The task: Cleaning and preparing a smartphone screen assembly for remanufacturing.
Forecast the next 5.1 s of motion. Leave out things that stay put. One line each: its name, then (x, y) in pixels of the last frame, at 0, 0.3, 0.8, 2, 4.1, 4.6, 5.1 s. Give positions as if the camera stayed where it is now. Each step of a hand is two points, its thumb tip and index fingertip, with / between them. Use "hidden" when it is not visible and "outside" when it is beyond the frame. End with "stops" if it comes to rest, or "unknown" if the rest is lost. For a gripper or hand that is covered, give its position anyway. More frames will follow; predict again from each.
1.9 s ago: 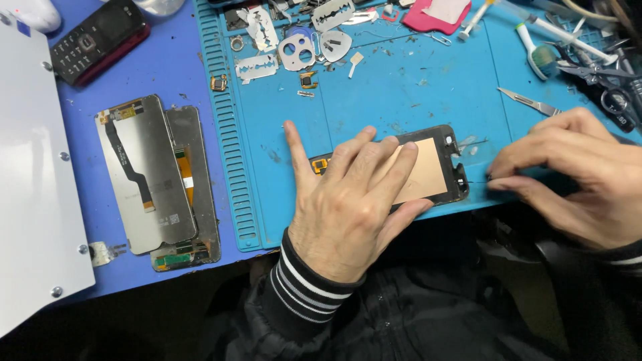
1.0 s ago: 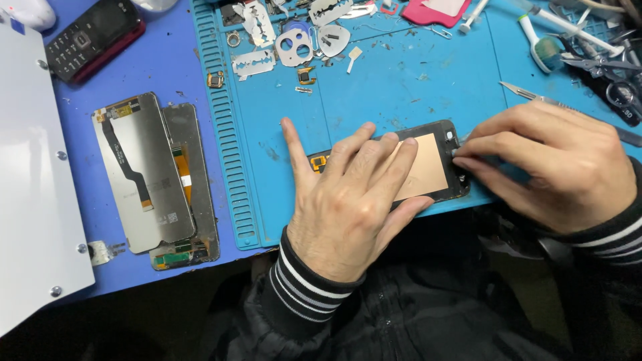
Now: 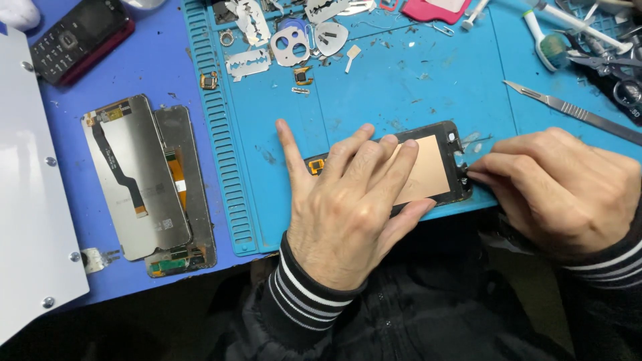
copper-backed phone screen assembly: (388, 173) (389, 171) (389, 174) (391, 177) (422, 158) (419, 156) (417, 155)
thin black adhesive strip: (465, 172) (471, 182) (480, 188) (463, 221) (567, 193) hidden hidden
left hand: (436, 196)/(411, 146) (436, 195)/(411, 145) (436, 201)/(412, 148) (435, 200)/(413, 149) (469, 256)/(421, 143) (465, 244)/(421, 139) (452, 252)/(421, 136)
right hand: (478, 161)/(483, 160) (487, 178)/(491, 170) (501, 203)/(524, 157) (482, 231)/(479, 229) (611, 189)/(569, 133) unknown

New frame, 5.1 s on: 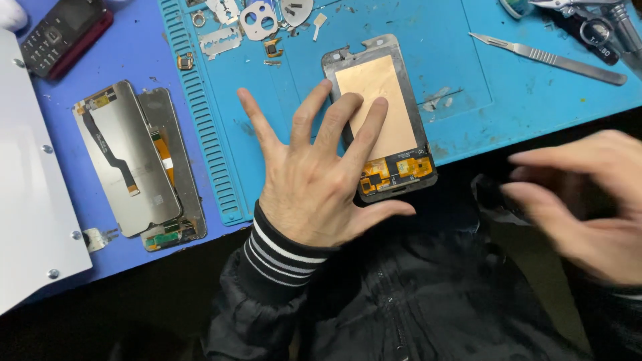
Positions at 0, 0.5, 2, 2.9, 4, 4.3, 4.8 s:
copper-backed phone screen assembly: (379, 119) (373, 133) (384, 134) (345, 157) (340, 162) stops
clear adhesive film strip: hidden hidden hidden hidden (410, 122) (412, 122) (527, 166)
left hand: (423, 214)/(380, 100) (389, 168)/(393, 144) (448, 207)/(415, 100) (443, 190)/(363, 114) (428, 194)/(362, 121) stops
right hand: (507, 184)/(517, 156) (433, 196)/(457, 159) (474, 131)/(516, 154) (565, 123)/(551, 110) (415, 120)/(419, 120) (421, 125)/(424, 126) (555, 181)/(541, 179)

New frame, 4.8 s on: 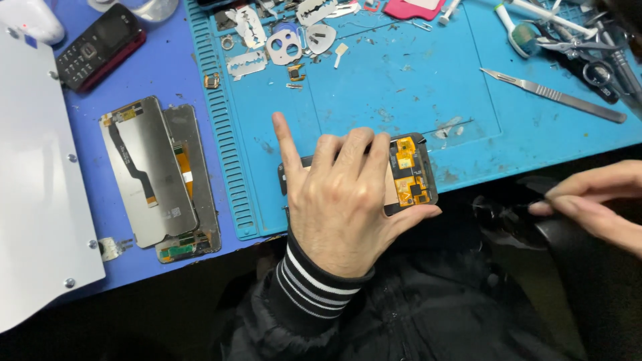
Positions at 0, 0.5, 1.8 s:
copper-backed phone screen assembly: (358, 178) (385, 172) (357, 179)
left hand: (449, 210)/(379, 140) (449, 203)/(396, 130) (442, 212)/(380, 134)
right hand: (562, 201)/(548, 199) outside (543, 170)/(533, 158)

